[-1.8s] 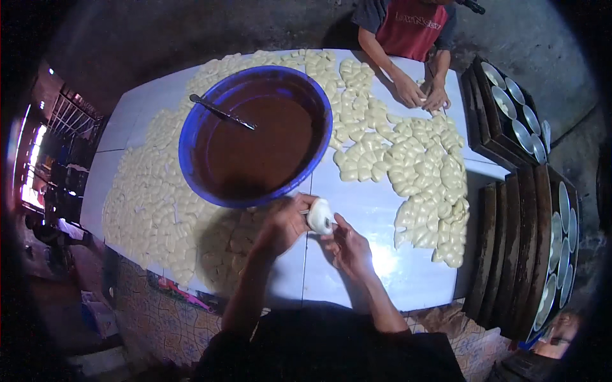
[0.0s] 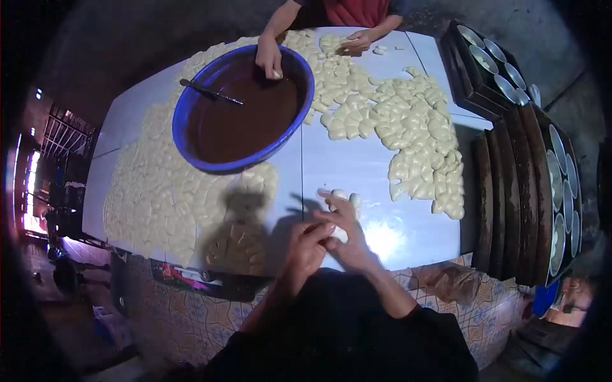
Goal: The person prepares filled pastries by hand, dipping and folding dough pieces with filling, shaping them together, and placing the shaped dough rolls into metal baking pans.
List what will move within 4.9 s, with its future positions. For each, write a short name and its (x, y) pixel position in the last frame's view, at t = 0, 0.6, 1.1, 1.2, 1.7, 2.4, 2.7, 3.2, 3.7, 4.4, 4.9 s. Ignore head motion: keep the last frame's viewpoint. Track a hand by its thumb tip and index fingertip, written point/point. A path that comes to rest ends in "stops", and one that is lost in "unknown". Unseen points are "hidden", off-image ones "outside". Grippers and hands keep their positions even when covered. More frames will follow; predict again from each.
chocolate-filled dough piece: (338, 234) (267, 146) (309, 190) (311, 195) (335, 224) (319, 208) (324, 208) hidden hidden hidden hidden
bunch of shaped dough rolls: (346, 200) (346, 200) (346, 200) (346, 200) (346, 200) (346, 200) (333, 202) (384, 208) (577, 194) (567, 202) (567, 202)
left hand: (325, 220)/(330, 217) (269, 114)/(268, 130) (264, 165)/(298, 171) (283, 183)/(306, 184) (330, 227)/(330, 219) (299, 211)/(286, 196) (317, 205)/(312, 195) (310, 189)/(314, 176) (373, 243)/(379, 238) (360, 236)/(365, 230) (349, 226)/(355, 214)
right hand: (331, 218)/(333, 194) (326, 207)/(322, 184) (322, 197)/(314, 191) (324, 204)/(320, 197) (334, 227)/(331, 216) (327, 213)/(305, 186) (345, 217)/(333, 184) (369, 201)/(357, 187) (571, 193)/(576, 186) (444, 230)/(445, 216) (380, 222)/(386, 211)

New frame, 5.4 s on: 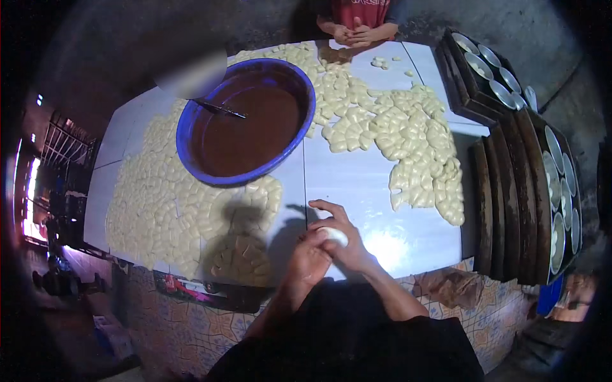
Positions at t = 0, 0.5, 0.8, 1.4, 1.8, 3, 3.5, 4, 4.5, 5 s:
chocolate-filled dough piece: (332, 237) (275, 143) (295, 170) (345, 231) (346, 240) (345, 235) stops
chocolate-filled dough piece: hidden hidden hidden hidden hidden (427, 243) (351, 234) (277, 133) (314, 183) (342, 227)
left hand: (316, 232)/(330, 223) (266, 120)/(273, 132) (263, 143)/(300, 159) (342, 233)/(344, 228) (343, 242)/(341, 230) (345, 248)/(352, 236) (343, 245)/(346, 238) (262, 125)/(273, 131) (281, 155)/(310, 169) (337, 235)/(337, 222)
right hand: (322, 242)/(314, 216) (347, 223)/(340, 191) (340, 206)/(336, 190) (352, 228)/(353, 219) (348, 240)/(350, 224) (416, 254)/(428, 236) (348, 239)/(336, 226) (340, 223)/(338, 189) (331, 209)/(330, 189) (349, 227)/(346, 218)

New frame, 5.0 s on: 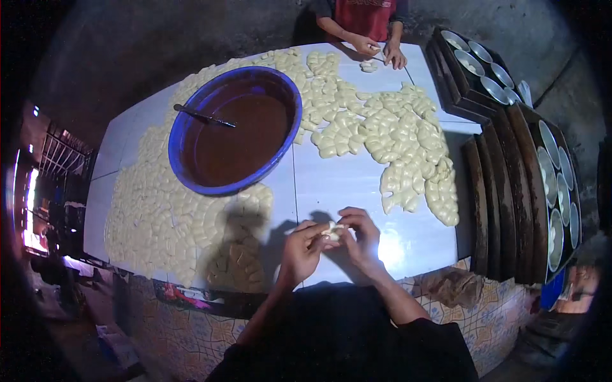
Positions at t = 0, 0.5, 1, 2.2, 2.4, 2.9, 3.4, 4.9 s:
chocolate-filled dough piece: hidden hidden hidden (332, 239) (329, 241) (270, 162) (317, 209) (345, 220)
left hand: (328, 239)/(328, 226) (338, 248)/(333, 240) (321, 236)/(323, 235) (333, 242)/(331, 233) (304, 234)/(323, 223) (264, 133)/(271, 155) (295, 201)/(308, 197) (321, 235)/(319, 225)
right hand: (340, 231)/(336, 222) (340, 242)/(342, 224) (349, 233)/(341, 220) (340, 231)/(333, 218) (317, 246)/(315, 215) (330, 227)/(340, 190) (325, 219)/(322, 210) (362, 219)/(358, 207)

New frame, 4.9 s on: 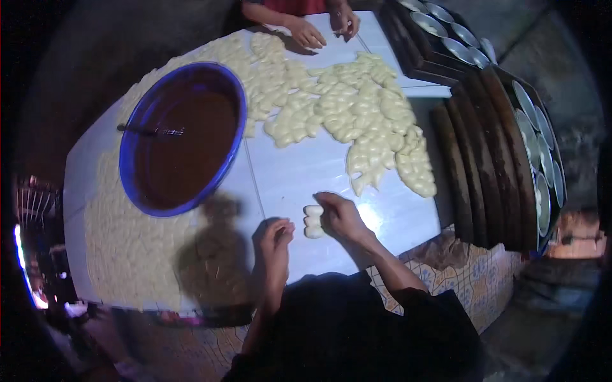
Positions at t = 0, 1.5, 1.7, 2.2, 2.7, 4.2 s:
chocolate-filled dough piece: hidden (308, 223) (299, 230) (267, 176) (233, 164) (330, 222)
left hand: (291, 233)/(288, 223) (306, 233)/(303, 217) (300, 236)/(296, 225) (199, 189)/(245, 165) (217, 162)/(232, 166) (300, 249)/(277, 221)
right hand: (332, 206)/(325, 194) (314, 228)/(310, 215) (308, 226)/(301, 218) (305, 233)/(291, 183) (292, 207)/(293, 185) (331, 233)/(332, 218)

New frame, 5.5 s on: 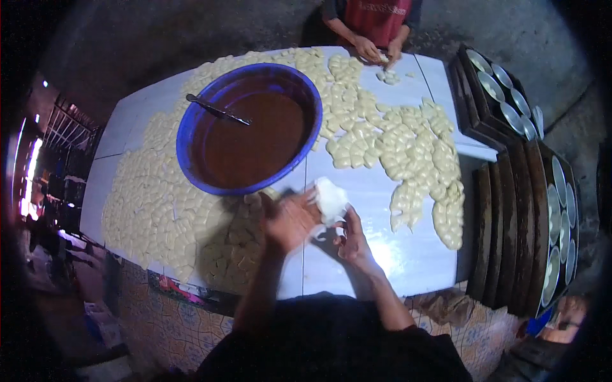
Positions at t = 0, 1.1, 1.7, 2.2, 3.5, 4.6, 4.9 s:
chocolate-filled dough piece: (330, 201) (342, 246) (350, 272) (360, 238) stops
chocolate-filled dough piece: hidden hidden hidden hidden (327, 261) (272, 141) (287, 158)
left hand: (268, 183)/(321, 183) (338, 255)/(337, 243) (343, 266)/(341, 249) (339, 244)/(337, 233) (308, 234)/(344, 238) (257, 133)/(273, 135) (279, 144)/(283, 162)
right hand: (349, 253)/(345, 207) (348, 248)/(347, 240) (349, 270)/(343, 257) (376, 245)/(374, 233) (361, 272)/(361, 256) (343, 237)/(350, 201) (339, 230)/(344, 206)

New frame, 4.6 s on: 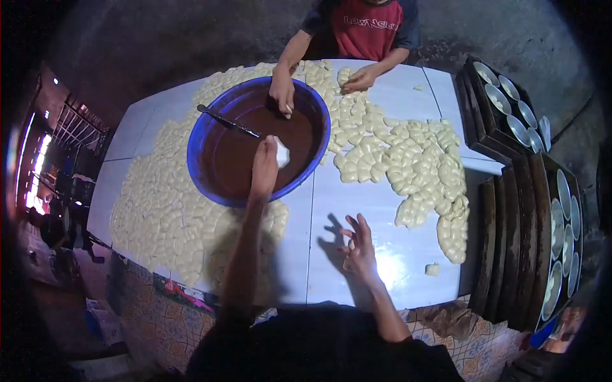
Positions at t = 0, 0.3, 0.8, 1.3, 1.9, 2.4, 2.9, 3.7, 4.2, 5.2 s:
chocolate-filled dough piece: (279, 153) (294, 170) (329, 244) (336, 274) (338, 260) (339, 251) hidden hidden hidden (341, 254)
chocolate-filled dough piece: (432, 270) (432, 270) (432, 270) (432, 270) (432, 270) (428, 264) (349, 263) (285, 176) (332, 244) (391, 261)
left hand: (265, 145)/(280, 146) (286, 157)/(290, 173) (323, 254)/(321, 234) (335, 270)/(326, 254) (319, 247)/(310, 237) (338, 259)/(333, 243) (343, 264)/(345, 260) (289, 159)/(283, 171) (332, 253)/(332, 237) (332, 258)/(330, 250)
right hand: (347, 250)/(355, 214) (343, 243)/(350, 218) (337, 257)/(334, 240) (343, 271)/(338, 268) (337, 262)/(323, 238) (416, 268)/(422, 259) (350, 255)/(347, 244) (347, 255)/(354, 229) (338, 260)/(340, 246) (389, 274)/(391, 257)

